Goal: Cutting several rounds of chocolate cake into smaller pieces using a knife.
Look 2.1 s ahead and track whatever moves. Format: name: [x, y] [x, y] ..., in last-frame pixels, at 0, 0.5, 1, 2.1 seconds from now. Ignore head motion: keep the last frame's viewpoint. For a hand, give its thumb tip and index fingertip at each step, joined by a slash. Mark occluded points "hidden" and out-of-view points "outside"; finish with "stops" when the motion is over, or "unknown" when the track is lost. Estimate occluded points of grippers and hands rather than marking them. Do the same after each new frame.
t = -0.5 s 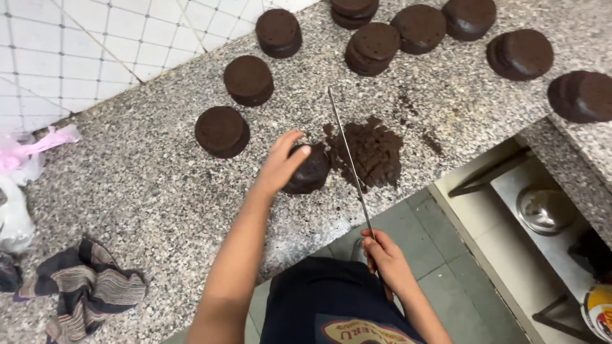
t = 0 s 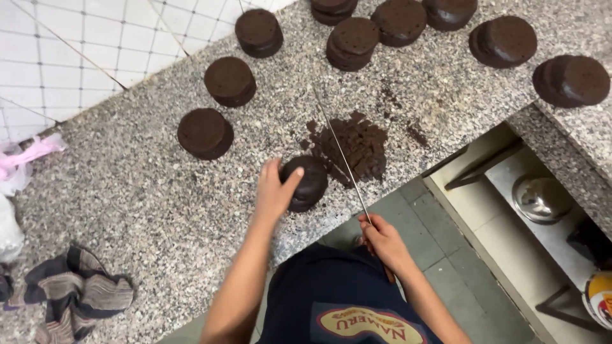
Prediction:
long knife with wooden handle: [355, 186] [358, 204] [348, 223] [333, 219]
round chocolate cake: [303, 183] [301, 188] [302, 197] [307, 202]
left hand: [298, 173]/[277, 163] [324, 174]/[313, 166] [312, 204]/[288, 171] [312, 203]/[292, 181]
right hand: [364, 224]/[359, 221] [364, 232]/[358, 228] [353, 240]/[347, 233] [351, 247]/[347, 261]

